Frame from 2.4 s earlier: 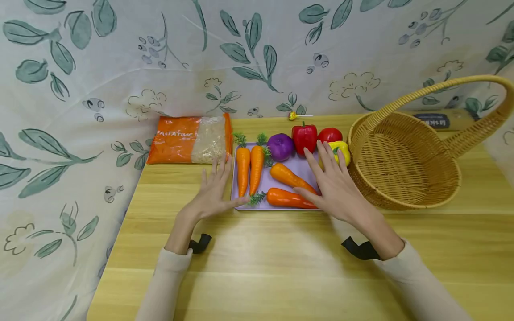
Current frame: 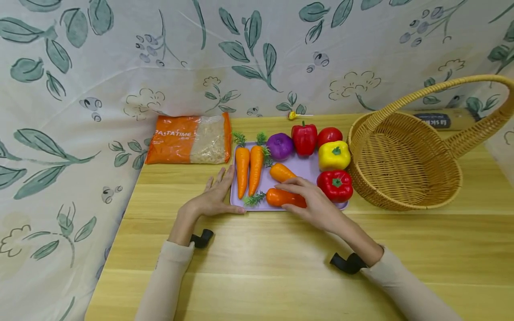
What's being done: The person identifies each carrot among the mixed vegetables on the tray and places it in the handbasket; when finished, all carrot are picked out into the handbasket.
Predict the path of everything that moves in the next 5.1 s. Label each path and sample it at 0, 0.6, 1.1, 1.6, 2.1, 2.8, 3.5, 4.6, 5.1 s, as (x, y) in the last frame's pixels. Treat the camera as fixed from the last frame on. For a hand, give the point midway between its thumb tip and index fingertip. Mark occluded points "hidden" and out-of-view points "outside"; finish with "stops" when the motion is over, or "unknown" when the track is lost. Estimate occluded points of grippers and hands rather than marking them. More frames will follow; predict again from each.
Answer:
dark orange toy carrot: (287, 199) (286, 199) (284, 201) (283, 201) (334, 195) (401, 193) (421, 166) (387, 155) (382, 158)
right hand: (283, 198) (283, 198) (280, 200) (282, 198) (332, 189) (399, 179) (421, 148) (386, 137) (379, 141)

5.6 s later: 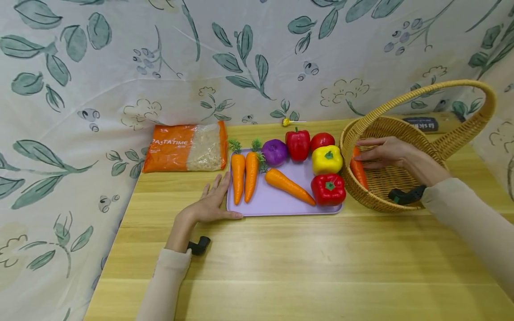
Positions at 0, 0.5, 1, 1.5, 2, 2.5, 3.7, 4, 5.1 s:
right hand: (359, 150) (361, 151) (361, 150) (367, 137) (383, 144) (374, 159) (278, 172) (276, 175) (279, 177)

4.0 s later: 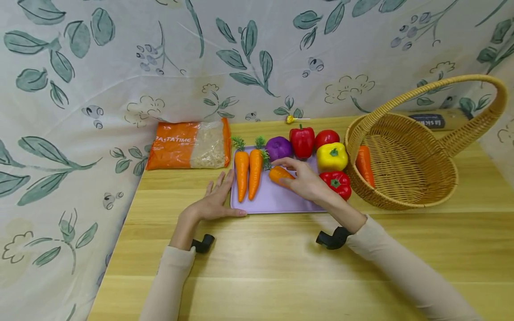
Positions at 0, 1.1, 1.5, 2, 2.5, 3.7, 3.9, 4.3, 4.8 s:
orange toy carrot: (289, 181) (289, 181) (289, 182) (288, 184) (287, 185) (345, 190) (361, 195) (394, 198) (425, 188)
right hand: (281, 172) (283, 175) (282, 176) (281, 176) (278, 175) (336, 173) (353, 176) (390, 178) (419, 164)

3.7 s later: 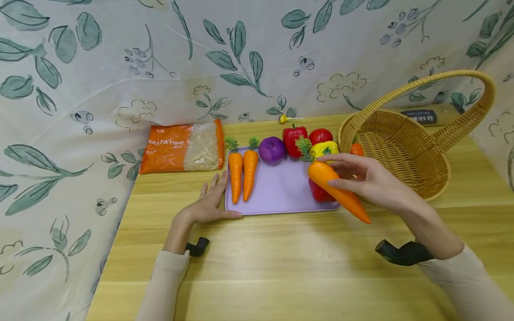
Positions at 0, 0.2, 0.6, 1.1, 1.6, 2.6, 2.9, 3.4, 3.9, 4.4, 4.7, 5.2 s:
orange toy carrot: (337, 189) (354, 194) (387, 195) (418, 185) (405, 147) (378, 157) (371, 160) stops
right hand: (327, 172) (344, 175) (382, 175) (410, 161) (403, 122) (376, 140) (372, 142) (372, 143) (373, 143) (373, 141) (379, 134) (388, 135)

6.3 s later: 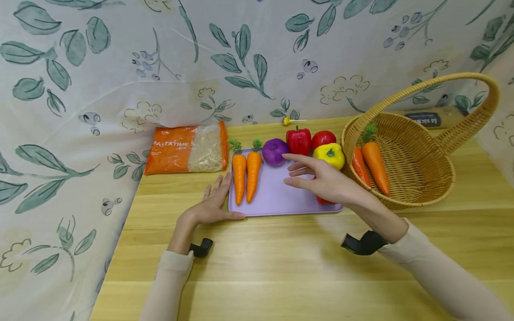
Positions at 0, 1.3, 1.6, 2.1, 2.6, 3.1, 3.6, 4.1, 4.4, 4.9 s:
right hand: (288, 169) (256, 167) (256, 167) (254, 168) (254, 168) (252, 168) (253, 168) stops

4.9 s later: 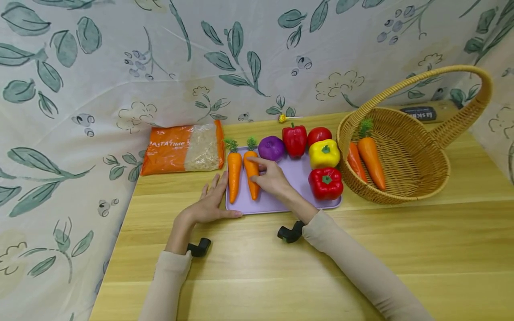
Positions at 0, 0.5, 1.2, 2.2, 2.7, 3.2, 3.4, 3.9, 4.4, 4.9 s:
orange toy carrot: (251, 174) (252, 175) (252, 175) (298, 177) (333, 182) (374, 196) (387, 200) (412, 196) (405, 146) (389, 144)
right hand: (252, 168) (252, 169) (254, 169) (303, 165) (339, 169) (384, 183) (395, 186) (420, 181) (414, 134) (397, 134)

